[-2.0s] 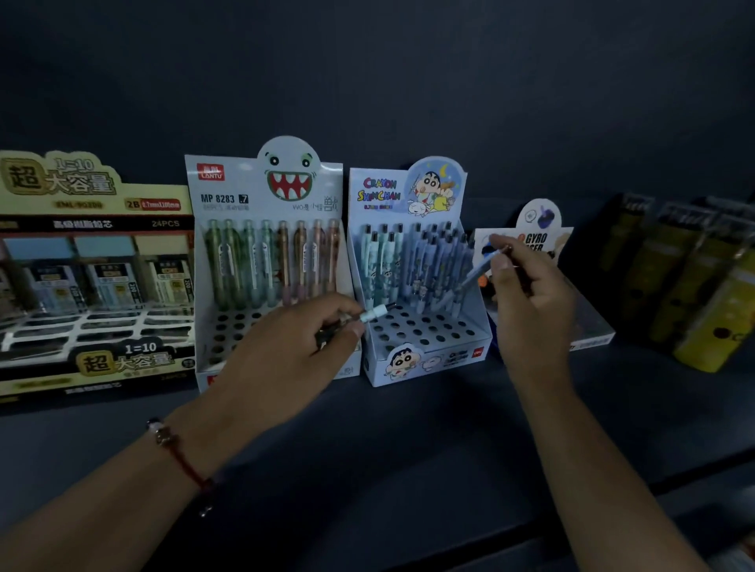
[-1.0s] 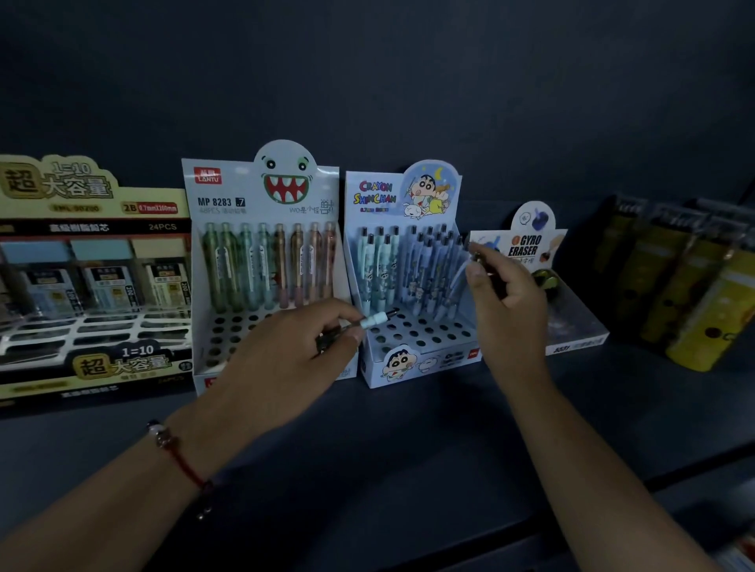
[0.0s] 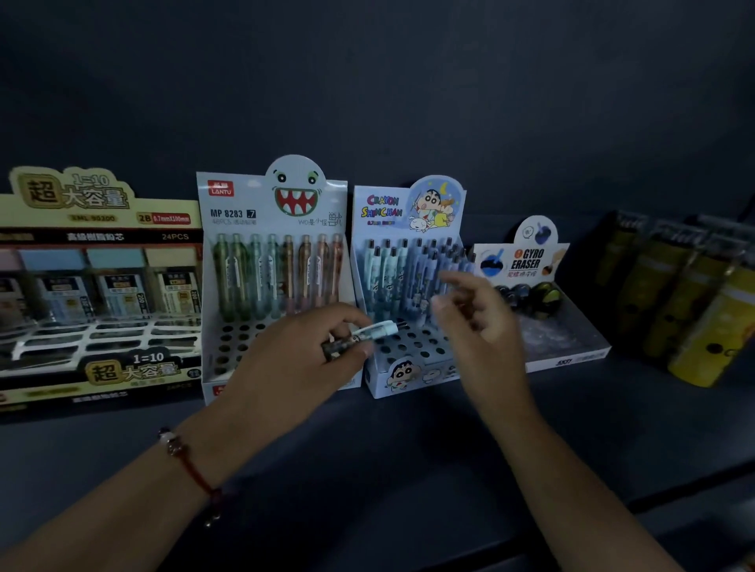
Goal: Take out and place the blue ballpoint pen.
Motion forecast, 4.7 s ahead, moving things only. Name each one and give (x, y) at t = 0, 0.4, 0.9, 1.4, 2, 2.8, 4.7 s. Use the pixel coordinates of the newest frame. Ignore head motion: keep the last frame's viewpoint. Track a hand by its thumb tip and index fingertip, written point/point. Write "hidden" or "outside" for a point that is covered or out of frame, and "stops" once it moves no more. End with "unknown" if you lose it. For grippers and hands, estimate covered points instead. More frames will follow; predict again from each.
light blue ballpoint pen: (359, 339) (385, 346) (443, 277) (421, 276) (403, 287) hidden hidden
left hand: (372, 344)/(377, 327) (391, 362)/(391, 344) (414, 422)/(429, 353) (411, 415)/(425, 359) (408, 415)/(422, 355) outside unknown
right hand: (436, 297)/(440, 272) (417, 335)/(410, 323) (467, 256)/(467, 228) (438, 246)/(437, 222) (412, 263)/(411, 245) outside unknown

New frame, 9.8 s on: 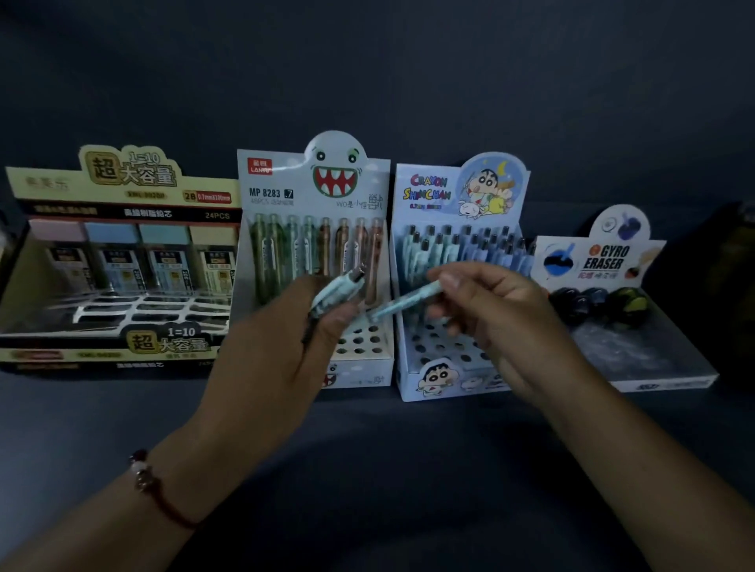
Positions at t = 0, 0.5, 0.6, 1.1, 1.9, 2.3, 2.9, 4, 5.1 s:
bunch of light blue pens: (333, 297) (372, 338) (376, 340) (378, 343) (383, 346) (387, 348) (379, 350) hidden hidden
light blue ballpoint pen: (410, 298) (486, 266) (475, 273) (463, 279) (439, 287) (434, 285) (432, 283) (439, 289) (439, 289)
light blue ballpoint pen: hidden hidden hidden hidden hidden hidden hidden (394, 322) (501, 269)
left hand: (352, 306)/(346, 313) (377, 346)/(382, 332) (381, 343)/(387, 328) (391, 340)/(391, 342) (395, 348)/(388, 358) (396, 353)/(385, 366) (398, 351)/(393, 339) (387, 359)/(380, 313) (380, 351)/(377, 342)
right hand: (450, 285)/(430, 277) (533, 225)/(531, 203) (515, 234)/(513, 209) (498, 241)/(496, 215) (446, 269)/(451, 220) (441, 270)/(447, 228) (440, 275)/(446, 237) (425, 298)/(420, 307) (518, 234)/(513, 196)

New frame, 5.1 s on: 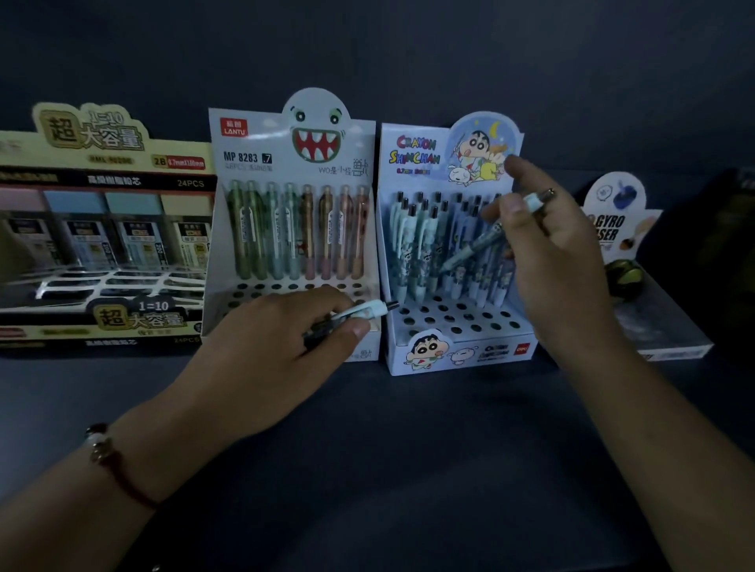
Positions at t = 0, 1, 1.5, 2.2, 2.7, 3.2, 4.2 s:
light blue ballpoint pen: (492, 233) (468, 245) (453, 257) (444, 232) hidden hidden hidden
light blue ballpoint pen: (346, 318) (346, 324) (349, 323) (343, 304) (350, 300) (413, 256) (420, 267)
left hand: (363, 318)/(362, 313) (366, 324)/(360, 334) (371, 328)/(360, 347) (349, 309)/(353, 325) (352, 312)/(367, 275) (359, 315)/(365, 301) (393, 393)/(419, 334)
right hand: (511, 194)/(505, 155) (479, 214)/(495, 154) (454, 232)/(464, 186) (431, 233)/(441, 173) (384, 296)/(378, 275) (470, 217)/(470, 189) (435, 234)/(428, 195)

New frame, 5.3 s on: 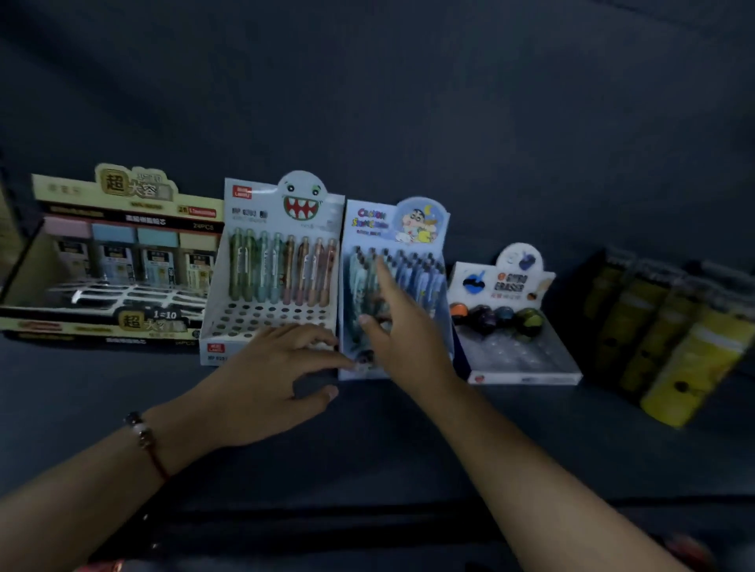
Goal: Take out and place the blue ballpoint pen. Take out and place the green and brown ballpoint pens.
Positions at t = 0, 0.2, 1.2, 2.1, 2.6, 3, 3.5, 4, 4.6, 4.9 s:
left hand: (344, 390)/(365, 363) (392, 518)/(423, 469) unknown
right hand: (361, 314)/(375, 251) (456, 412)/(450, 354) unknown

